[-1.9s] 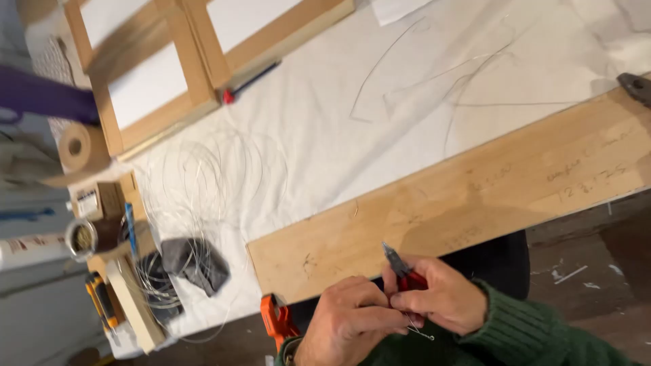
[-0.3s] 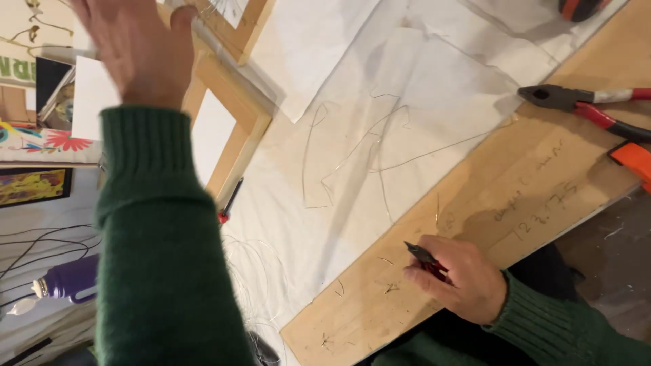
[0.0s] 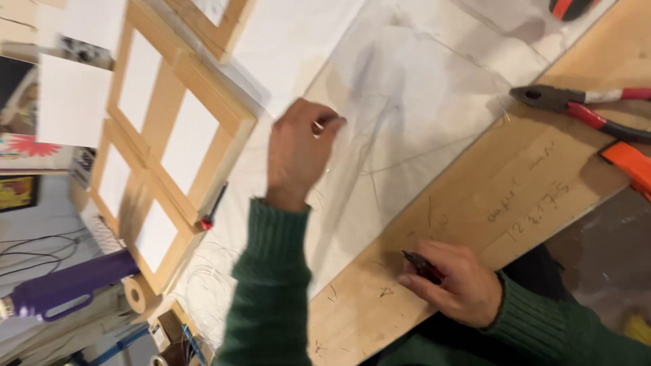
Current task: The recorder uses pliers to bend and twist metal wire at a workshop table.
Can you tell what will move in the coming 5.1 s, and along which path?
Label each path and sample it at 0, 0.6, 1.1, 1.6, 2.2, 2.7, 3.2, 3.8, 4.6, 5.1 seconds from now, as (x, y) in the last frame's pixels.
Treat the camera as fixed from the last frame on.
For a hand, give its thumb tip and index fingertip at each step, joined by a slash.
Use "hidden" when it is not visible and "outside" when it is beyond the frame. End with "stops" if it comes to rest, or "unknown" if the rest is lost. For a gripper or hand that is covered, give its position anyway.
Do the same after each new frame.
small red-handled pliers: (423, 267) (429, 266) (391, 352) outside outside outside outside outside outside outside
curved silver wire piece: (310, 184) (318, 266) outside outside outside outside outside outside outside outside
left hand: (328, 115)/(322, 112) (286, 170)/(282, 172) outside outside outside outside outside outside outside outside
right hand: (405, 280)/(419, 271) (409, 279)/(414, 275) (387, 360)/(368, 349) outside outside outside outside outside outside outside

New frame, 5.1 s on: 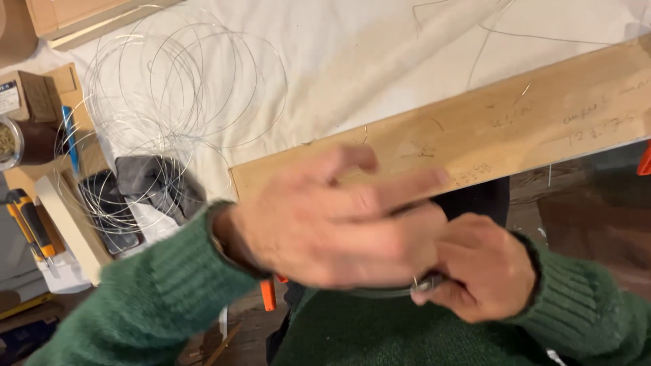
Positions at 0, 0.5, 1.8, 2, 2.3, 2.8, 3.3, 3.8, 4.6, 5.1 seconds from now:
small red-handled pliers: (431, 282) (447, 233) (422, 190) (413, 179) (496, 89) (416, 225) (415, 291) outside outside outside
curved silver wire piece: (411, 286) (405, 235) (392, 183) (385, 193) (389, 213) (397, 257) (400, 337) outside outside outside
left hand: (399, 224)/(417, 233) (336, 149)/(324, 105) (381, 198)/(381, 182) (374, 218)/(373, 208) (320, 309)/(321, 299) (361, 252)/(362, 221) (391, 322)/(377, 319) outside outside outside
right hand: (415, 287)/(431, 275) (423, 230)/(441, 234) (400, 190)/(403, 185) (398, 175)/(408, 176) (482, 92)/(472, 126) (399, 239)/(394, 224) (407, 317)/(386, 281) outside outside outside

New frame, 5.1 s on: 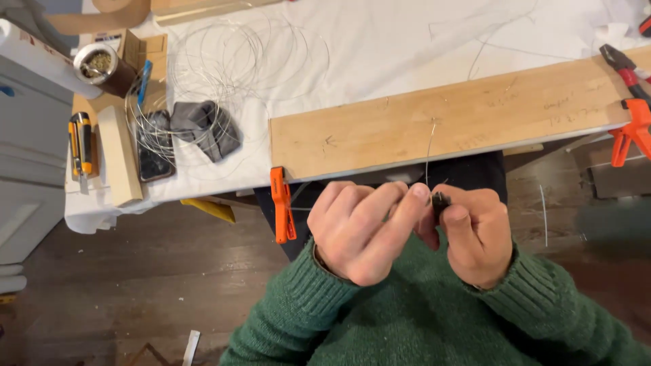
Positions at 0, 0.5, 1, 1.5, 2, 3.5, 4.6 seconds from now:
small red-handled pliers: (440, 203) (436, 213) (429, 211) (423, 215) (428, 214) (435, 208) (435, 203)
curved silver wire piece: (425, 185) (416, 215) (411, 208) (403, 192) (407, 211) (416, 205) (385, 193)
left hand: (406, 199)/(415, 181) (397, 214)/(407, 206) (401, 211)/(398, 204) (393, 206)/(397, 187) (392, 213)/(393, 200) (402, 205)/(404, 194) (389, 196)/(395, 147)
right hand: (454, 209)/(429, 229) (429, 214)/(433, 207) (424, 218)/(426, 220) (436, 209)/(415, 231) (426, 219)/(424, 226) (432, 209)/(427, 218) (421, 216)/(405, 201)

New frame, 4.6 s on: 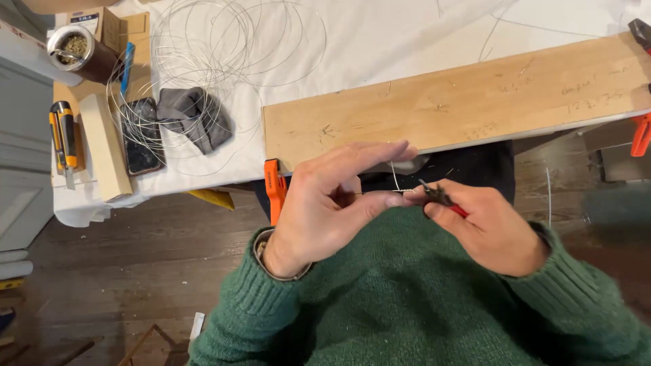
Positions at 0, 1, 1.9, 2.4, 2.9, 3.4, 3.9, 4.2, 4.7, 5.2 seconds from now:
small red-handled pliers: (444, 199) (425, 210) (435, 159) (429, 166) (452, 162) (468, 166) (470, 152) (477, 145) (459, 204) (460, 210)
curved silver wire piece: (389, 191) (394, 198) (389, 83) (364, 127) (362, 182) (366, 186) (427, 179) (445, 178) (428, 189) (436, 200)
left hand: (393, 199)/(401, 145) (407, 204)/(429, 158) (330, 33)/(358, 53) (232, 64)/(291, 80) (176, 162)/(258, 182) (210, 133)/(256, 153) (423, 185)/(422, 156) (442, 191)/(442, 175) (420, 188)/(419, 175) (428, 198)/(430, 186)
right hand: (428, 214)/(410, 196) (434, 216)/(419, 191) (431, 162)/(413, 172) (435, 158)/(418, 178) (464, 146)/(437, 183) (444, 184)/(442, 183) (456, 163)/(451, 170) (464, 160)/(457, 169) (448, 214)/(432, 200) (440, 224)/(443, 208)

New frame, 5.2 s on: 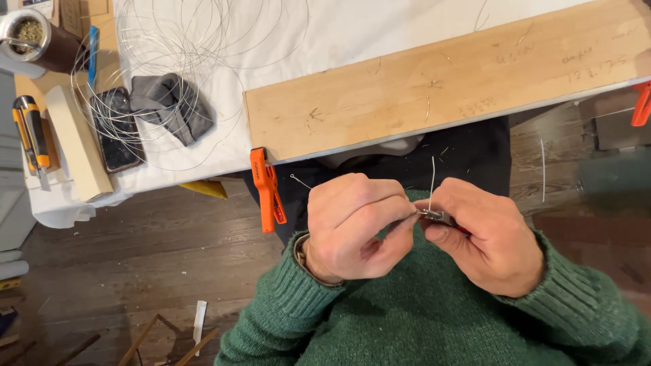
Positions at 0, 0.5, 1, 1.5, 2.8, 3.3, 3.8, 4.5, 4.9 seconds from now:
small red-handled pliers: (440, 217) (440, 216) (447, 224) (454, 213) (494, 210) (478, 214) (517, 136) (477, 213) (467, 226)
curved silver wire piece: (417, 210) (415, 191) (388, 178) (404, 197) (405, 201) (415, 206) (473, 157) (457, 219) (456, 241)
left hand: (408, 210)/(408, 203) (419, 232)/(418, 199) (402, 238)/(424, 209) (411, 215)/(400, 179) (399, 210)/(380, 214) (423, 222)/(420, 210) (445, 308)/(439, 317) (454, 237)/(471, 220) (447, 238)/(454, 237)
right hand: (422, 231)/(425, 213) (423, 227)/(426, 209) (432, 233)/(439, 212) (434, 213)/(441, 213) (469, 223)/(465, 222) (458, 223)/(455, 223) (494, 147)/(485, 163) (464, 232)/(452, 221) (457, 249)/(438, 237)

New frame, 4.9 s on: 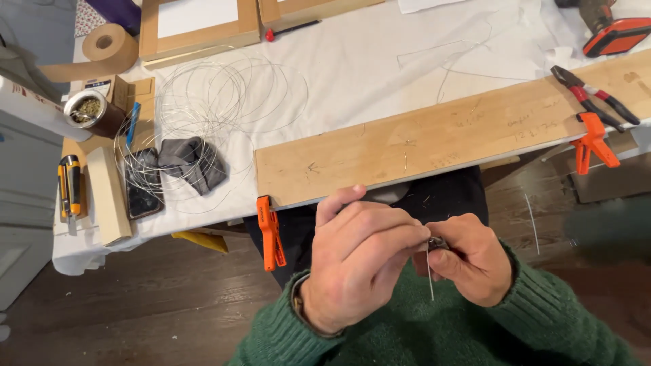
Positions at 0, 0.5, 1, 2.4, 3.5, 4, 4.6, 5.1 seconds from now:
small red-handled pliers: (438, 244) (442, 251) (434, 239) (417, 238) (418, 227) (421, 225) (418, 223) (421, 230)
curved silver wire piece: (427, 249) (424, 229) (421, 208) (397, 239) (396, 205) (401, 221) (393, 203) (390, 224)
left hand: (416, 239)/(418, 232) (429, 249)/(425, 235) (407, 235)/(412, 210) (392, 239)/(394, 237) (384, 217)/(389, 200) (392, 231)/(393, 208) (383, 218)/(385, 196) (387, 234)/(385, 212)
right hand: (430, 260)/(418, 258) (426, 256)/(416, 245) (441, 243)/(417, 246) (412, 245)/(420, 237) (423, 228)/(420, 247) (419, 228)/(419, 238) (421, 229)/(413, 248) (416, 232)/(417, 246)

